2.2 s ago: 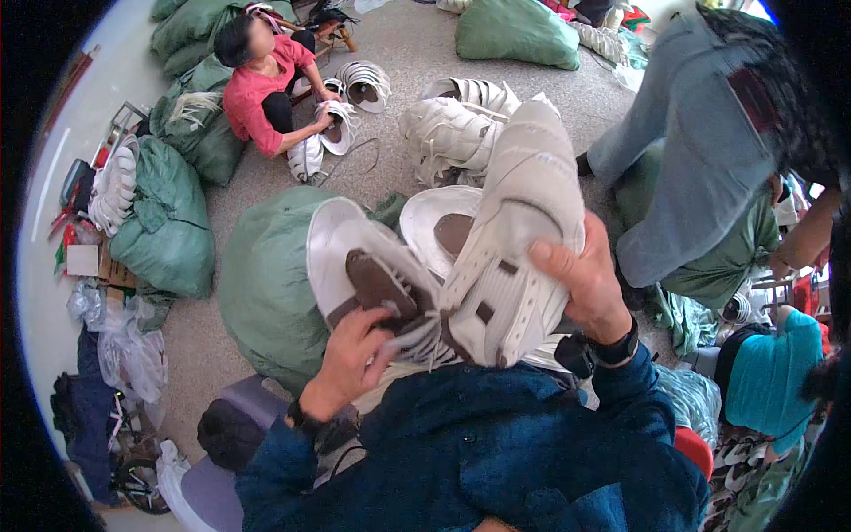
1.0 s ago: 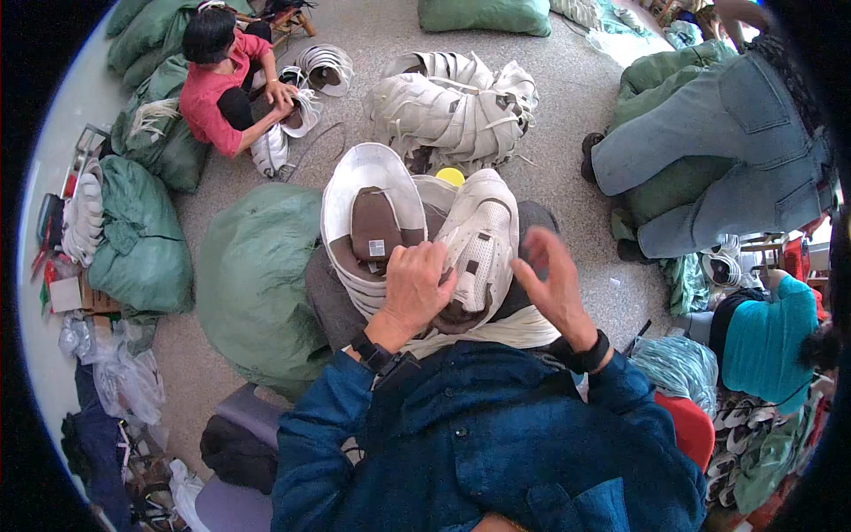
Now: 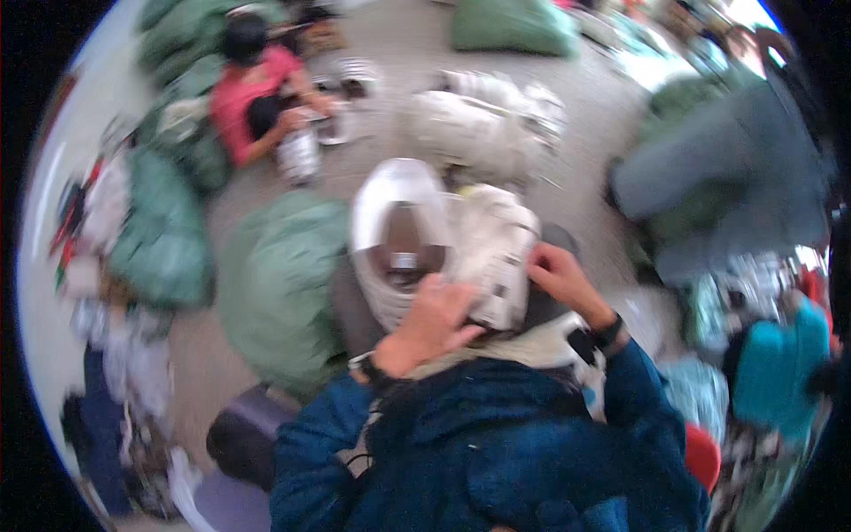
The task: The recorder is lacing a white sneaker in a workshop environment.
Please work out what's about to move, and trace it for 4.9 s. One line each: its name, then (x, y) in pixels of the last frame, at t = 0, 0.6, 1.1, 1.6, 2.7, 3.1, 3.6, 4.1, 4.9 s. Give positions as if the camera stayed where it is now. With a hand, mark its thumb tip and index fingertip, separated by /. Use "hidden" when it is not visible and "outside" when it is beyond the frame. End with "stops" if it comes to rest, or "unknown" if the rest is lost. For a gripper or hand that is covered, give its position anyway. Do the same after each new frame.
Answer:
stack of white sneaker uppers, eyelet side out: (495, 253) (508, 241) (488, 254) (498, 261) stops
white shoelace: hidden hidden hidden (519, 348) (521, 341) (533, 263) (524, 269) (512, 262) (514, 268)
left hand: (478, 327)/(480, 290) (507, 307)/(504, 278) (476, 317)/(477, 291) (515, 359)/(519, 344) (459, 333)/(453, 326) (521, 302)/(512, 270) (506, 306)/(506, 274) (505, 300)/(504, 273) (506, 305)/(513, 292)
right hand: (529, 271)/(530, 268) (540, 291)/(543, 286) (529, 340)/(536, 334) (540, 351)/(542, 349) (619, 288)/(610, 281) (536, 263)/(531, 263) (529, 267)/(526, 274) (525, 269)/(526, 262) (521, 265)/(530, 266)

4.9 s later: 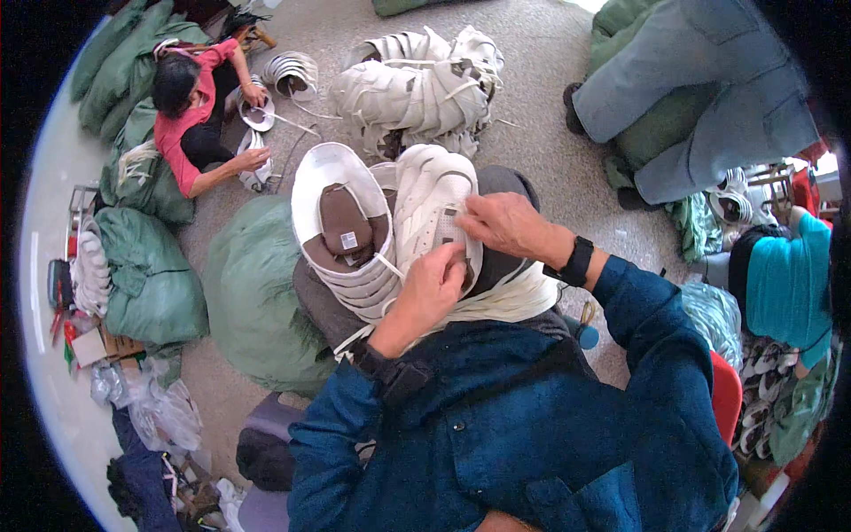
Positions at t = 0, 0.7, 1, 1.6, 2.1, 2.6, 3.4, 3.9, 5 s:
white shoelace: (459, 222) (431, 210) (433, 205) (455, 259) (507, 206) (493, 228) (473, 210) (471, 212) (465, 215)
left hand: (459, 263)/(466, 247) (381, 221)/(379, 222) (393, 241)/(388, 223) (468, 230)/(483, 222) (419, 282)/(430, 284) (445, 279)/(455, 278) (465, 251)/(465, 244) (446, 243)/(447, 235) (440, 195)/(419, 175)
right hand: (464, 217)/(477, 215) (469, 221)/(475, 210) (479, 253)/(467, 249) (432, 299)/(429, 310) (537, 192)/(523, 191) (508, 252)/(511, 262) (486, 246)/(479, 244) (469, 244)/(457, 225) (485, 223)/(485, 219)

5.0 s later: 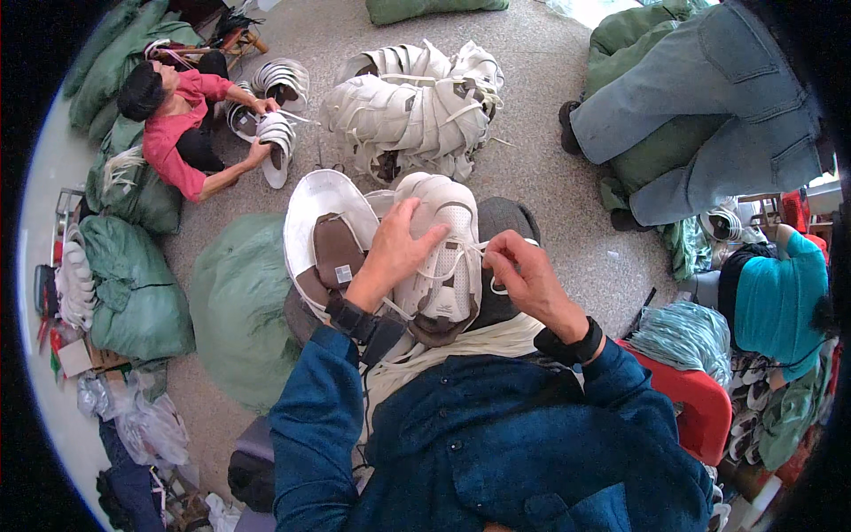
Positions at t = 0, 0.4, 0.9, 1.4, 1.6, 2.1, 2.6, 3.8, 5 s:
white shoelace: (468, 250) (456, 258) (464, 264) (464, 264) (465, 265) (479, 257) (478, 261) (455, 262) (468, 264)
left hand: (442, 226)/(419, 203) (438, 235)/(440, 207) (445, 265)/(451, 240) (428, 231)/(426, 231) (437, 211)/(434, 216) (457, 235)/(463, 227) (469, 188)/(466, 185) (436, 249)/(428, 196) (458, 274)/(465, 245)
right hand: (489, 259)/(489, 254) (471, 263)/(463, 256) (480, 264)/(475, 262) (476, 270)/(474, 268) (477, 273)/(478, 264) (460, 295)/(462, 289) (459, 300)/(461, 294) (468, 262)/(469, 262) (475, 261)/(474, 265)

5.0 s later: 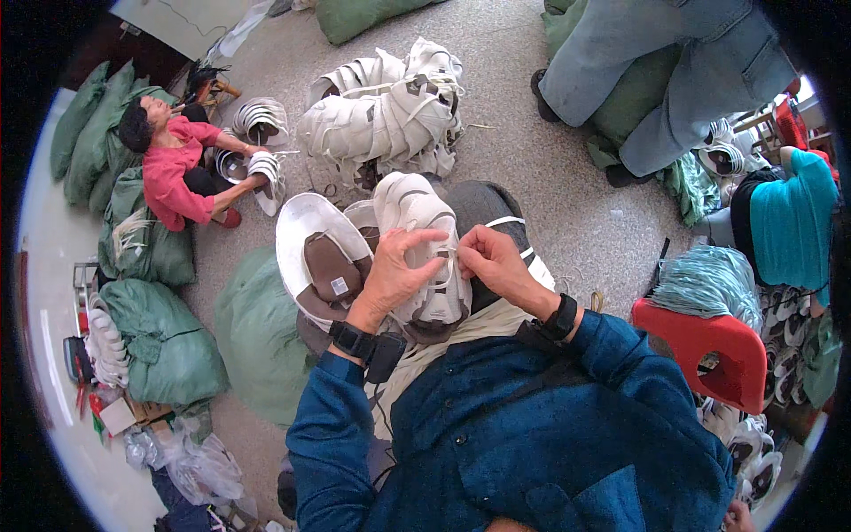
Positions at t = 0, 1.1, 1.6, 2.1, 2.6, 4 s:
white shoelace: (452, 253) (451, 253) (448, 249) (444, 245) (441, 236) (411, 244)
left hand: (442, 264)/(444, 235) (443, 259)/(446, 241) (435, 251)/(447, 237) (430, 244)/(451, 233) (429, 235)/(449, 225) (387, 250)/(390, 244)
right hand: (459, 248)/(460, 252) (457, 255)/(458, 260) (461, 253)/(462, 247) (456, 250)/(456, 244) (452, 255)/(454, 243) (430, 250)/(422, 232)

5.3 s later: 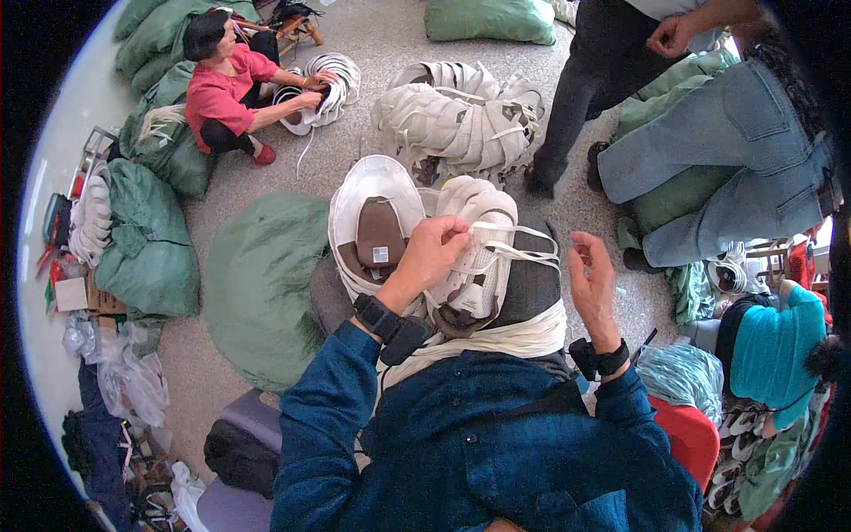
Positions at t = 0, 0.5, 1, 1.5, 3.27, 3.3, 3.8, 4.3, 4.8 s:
white shoelace: (503, 245) (503, 249) (508, 248) (490, 242) (485, 272) (485, 271) (487, 256) stops
left hand: (466, 238)/(468, 235) (473, 238)/(471, 233) (470, 257)/(469, 241) (463, 249)/(465, 241) (468, 278)/(466, 266) (467, 286)/(467, 274) (456, 314)/(460, 307) (450, 302)/(454, 286) (465, 301)/(467, 284)
right hand: (573, 254)/(574, 235) (491, 288)/(483, 270) (490, 282)/(481, 261) (482, 267)/(483, 255) (549, 319)/(542, 332) (564, 302)/(551, 310) (470, 292)/(467, 286) (470, 304)/(468, 298) (494, 298)/(492, 291)

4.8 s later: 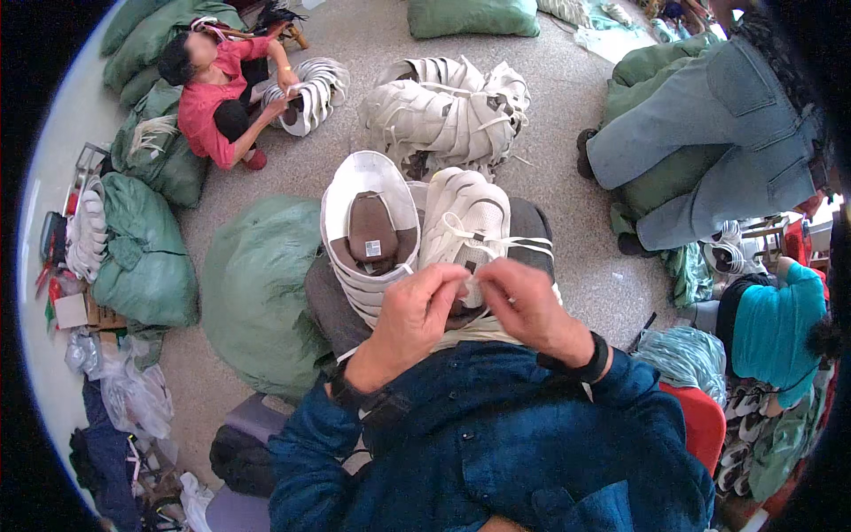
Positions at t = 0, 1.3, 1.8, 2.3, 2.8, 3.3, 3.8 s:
white shoelace: (476, 246) (473, 240) (476, 240) (475, 246) (476, 241) (475, 264) (483, 253)
left hand: (456, 288)/(458, 271) (503, 313)/(507, 303) (501, 307)/(502, 300) (501, 309)/(500, 303) (502, 307)/(500, 302) (506, 339)/(500, 350) (498, 308)/(494, 304)
right hand: (486, 284)/(483, 277) (489, 239)/(474, 221) (453, 186)/(444, 174) (450, 224)/(434, 218) (488, 210)/(485, 189) (486, 206)/(479, 174) (477, 228)/(461, 224)

